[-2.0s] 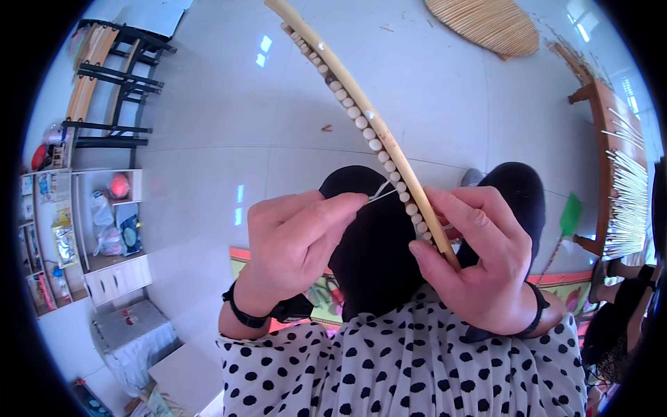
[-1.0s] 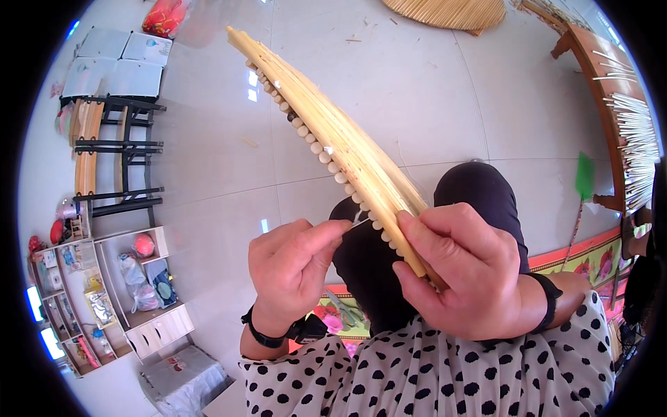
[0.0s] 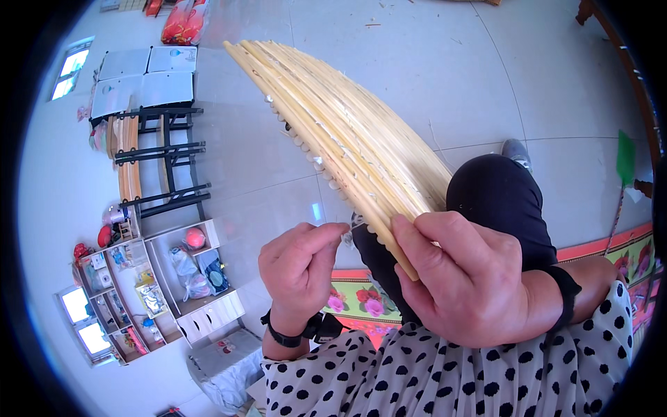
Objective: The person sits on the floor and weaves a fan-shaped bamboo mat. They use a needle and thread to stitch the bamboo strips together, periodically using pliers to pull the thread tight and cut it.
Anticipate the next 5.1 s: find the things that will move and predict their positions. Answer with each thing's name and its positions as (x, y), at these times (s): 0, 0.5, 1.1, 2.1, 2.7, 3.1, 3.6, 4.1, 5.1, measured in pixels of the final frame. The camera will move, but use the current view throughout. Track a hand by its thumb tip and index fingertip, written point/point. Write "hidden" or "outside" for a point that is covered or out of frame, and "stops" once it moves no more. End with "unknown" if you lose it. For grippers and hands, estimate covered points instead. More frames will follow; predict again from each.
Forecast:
round bamboo mat: (360, 146) (361, 141) (362, 145) (350, 162) (356, 178) (415, 149) (399, 142) (361, 166) (347, 154)
reddish-brown pliers: hidden hidden hidden hidden (404, 291) (404, 291) (404, 291) (397, 278) (246, 310)
needle with white thread: (354, 224) (355, 221) (377, 215) hidden (394, 191) (426, 101) (418, 138) (409, 175) (402, 176)
left hand: (332, 233)/(340, 225) (338, 228)/(343, 220) (341, 234)/(343, 231) (326, 254)/(325, 246) (316, 230)/(303, 215) (374, 290)/(369, 288) (422, 280)/(417, 277) (405, 276)/(407, 272) (324, 254)/(322, 253)
right hand: (415, 259)/(409, 222) (405, 242)/(415, 235) (399, 288)/(388, 233) (390, 300)/(372, 251) (423, 238)/(417, 192) (447, 126)/(478, 84) (434, 127)/(479, 89) (432, 193)/(454, 177) (424, 197)/(442, 188)

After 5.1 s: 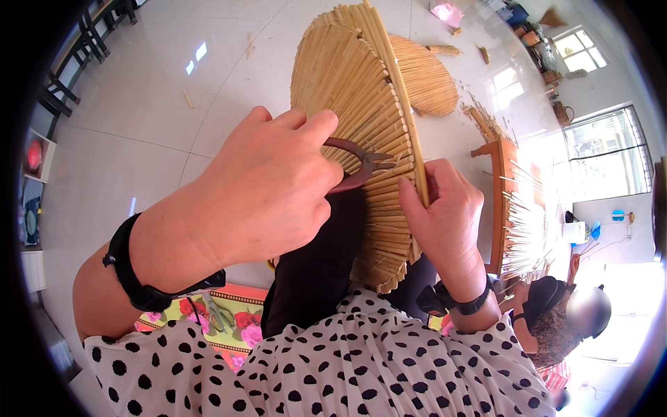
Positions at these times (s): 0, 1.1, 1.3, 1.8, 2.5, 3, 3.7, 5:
round bamboo mat: (360, 125) (362, 124) (361, 123) (360, 129) (355, 124) (360, 125) (364, 125) (361, 152)
reddish-brown pliers: (356, 164) (376, 170) (375, 169) (345, 167) (364, 148) (411, 155) (412, 171) (237, 313)
needle with white thread: (396, 161) (398, 163) (397, 163) (389, 162) (376, 160) (384, 162) (391, 162) hidden
left hand: (301, 192)/(298, 191) (315, 191)/(312, 183) (305, 195)/(304, 187) (254, 197)/(252, 189) (272, 166)/(266, 163) (283, 164)/(274, 164) (298, 177)/(297, 170) (239, 310)/(230, 306)
right hand: (406, 180)/(425, 177) (405, 160)/(425, 180) (405, 158)/(425, 183) (414, 155)/(431, 180) (403, 152)/(422, 177) (398, 152)/(417, 177) (399, 154)/(417, 178) (414, 154)/(428, 175)

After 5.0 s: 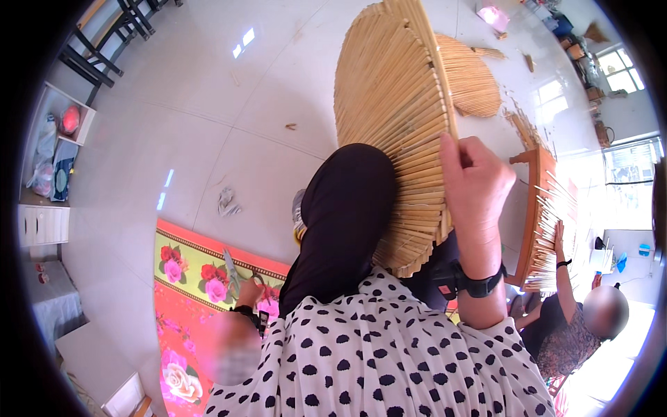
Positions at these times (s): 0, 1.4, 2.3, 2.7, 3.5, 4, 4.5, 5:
round bamboo mat: (396, 130) (402, 122) (402, 122) (403, 121) (403, 123) (403, 121) (396, 109) (391, 112)
needle with white thread: hidden (386, 173) (426, 166) (427, 170) (431, 163) (432, 160) (397, 162) (351, 168)
left hand: (261, 282)/(254, 277) (350, 190)/(344, 188) (411, 160)/(405, 156) (406, 170)/(405, 164) (399, 172)/(407, 164) (393, 171)/(406, 161) (370, 162)/(385, 155) (328, 168)/(348, 156)
right hand: (446, 138)/(458, 160) (445, 160)/(458, 183) (448, 173)/(463, 180) (449, 173)/(464, 180) (447, 172)/(462, 179) (445, 171)/(459, 179) (414, 170)/(435, 183) (398, 202)/(408, 170)

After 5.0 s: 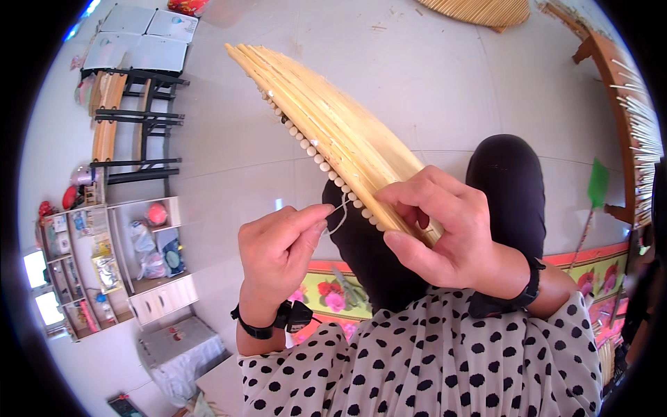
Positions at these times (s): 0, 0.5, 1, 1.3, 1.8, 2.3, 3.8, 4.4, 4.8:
round bamboo mat: (339, 141) (360, 139) (366, 134) (371, 132) (351, 127) (336, 112) (373, 108) (356, 117) (341, 113)
needle with white thread: (341, 212) (331, 221) (341, 212) (347, 209) (363, 202) (382, 201) (409, 151) (397, 166) (366, 191)
left hand: (321, 221)/(327, 206) (312, 236)/(321, 218) (327, 221)/(331, 209) (333, 219)/(340, 205) (347, 203)/(352, 192) (371, 184)/(371, 179) (387, 177)/(381, 173) (380, 181)/(373, 181) (348, 200)/(353, 189)
right hand: (393, 234)/(389, 195) (392, 249)/(380, 201) (396, 246)/(385, 201) (401, 245)/(391, 198) (404, 230)/(409, 192) (396, 174)/(432, 183) (445, 147)/(468, 158) (425, 166)/(449, 174) (409, 209)/(405, 165)

